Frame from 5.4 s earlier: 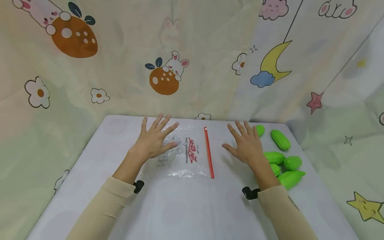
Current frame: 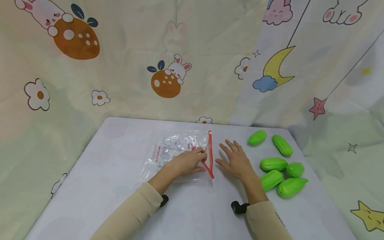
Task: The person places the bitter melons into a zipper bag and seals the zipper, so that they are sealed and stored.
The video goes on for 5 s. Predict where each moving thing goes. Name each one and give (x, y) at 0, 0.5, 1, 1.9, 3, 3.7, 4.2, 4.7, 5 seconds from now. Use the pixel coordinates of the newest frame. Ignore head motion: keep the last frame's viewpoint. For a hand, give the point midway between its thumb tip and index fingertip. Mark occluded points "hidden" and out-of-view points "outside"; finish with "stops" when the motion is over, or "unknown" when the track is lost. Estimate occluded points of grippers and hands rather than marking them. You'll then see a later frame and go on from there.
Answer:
left hand: (207, 168) (206, 169) (204, 168) (202, 165) (200, 164) (201, 162) (200, 162) (199, 161) (197, 161)
right hand: (221, 153) (215, 154) (211, 157) (209, 161) (209, 161) (210, 161) (215, 160) (223, 162) (230, 165)

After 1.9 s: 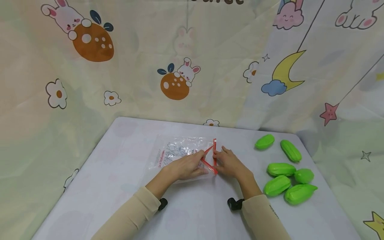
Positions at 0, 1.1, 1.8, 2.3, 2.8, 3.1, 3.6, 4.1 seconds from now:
left hand: (208, 167) (206, 166) (207, 164) (206, 164) (205, 162) (203, 162) stops
right hand: (215, 163) (215, 164) (216, 163) (221, 163) (229, 165) (236, 168) (247, 173) (255, 176)

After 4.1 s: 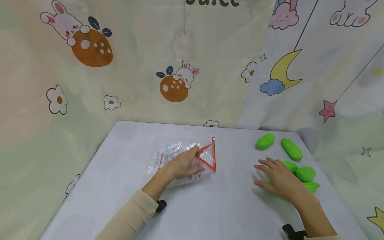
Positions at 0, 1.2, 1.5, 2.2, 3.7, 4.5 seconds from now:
green toy bitter melon: hidden (278, 186) (278, 187) (272, 183) (264, 178) (258, 170)
right hand: (257, 175) (272, 190) (274, 191) (268, 185) (264, 181) (257, 174)

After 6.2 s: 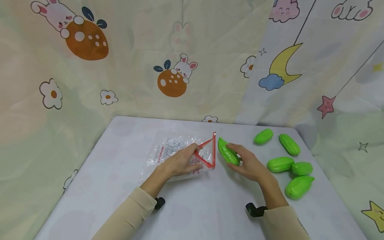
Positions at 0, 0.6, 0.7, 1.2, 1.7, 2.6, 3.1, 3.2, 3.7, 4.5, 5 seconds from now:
green toy bitter melon: (229, 153) (223, 153) (222, 153) (219, 152) (216, 149) (212, 146) (210, 145) (210, 145) (205, 148) (205, 148) (202, 146)
right hand: (229, 156) (223, 157) (222, 157) (220, 155) (217, 153) (216, 152) (217, 152) (217, 151) (215, 152) (219, 153) (230, 154)

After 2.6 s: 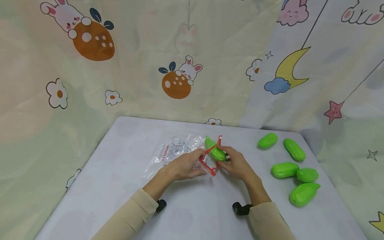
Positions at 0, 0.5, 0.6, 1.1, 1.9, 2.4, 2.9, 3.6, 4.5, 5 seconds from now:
green toy bitter melon: (215, 149) (214, 148) (214, 148) (208, 151) (208, 151) (205, 149) stops
right hand: (219, 156) (220, 155) (220, 155) (218, 155) (222, 157) (233, 158) (249, 159) (262, 161) (283, 172) (293, 181)

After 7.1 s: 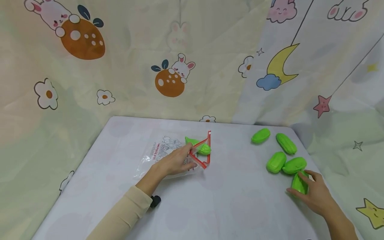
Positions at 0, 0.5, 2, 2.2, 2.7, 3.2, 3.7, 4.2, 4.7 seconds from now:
green toy bitter melon: (300, 183) (301, 183) (288, 165) (280, 160) (266, 154) (252, 150) (244, 148) (234, 148) (224, 149)
right hand: (297, 183) (297, 182) (288, 164) (280, 160) (264, 156) (251, 152) (243, 151) (235, 151) (225, 153)

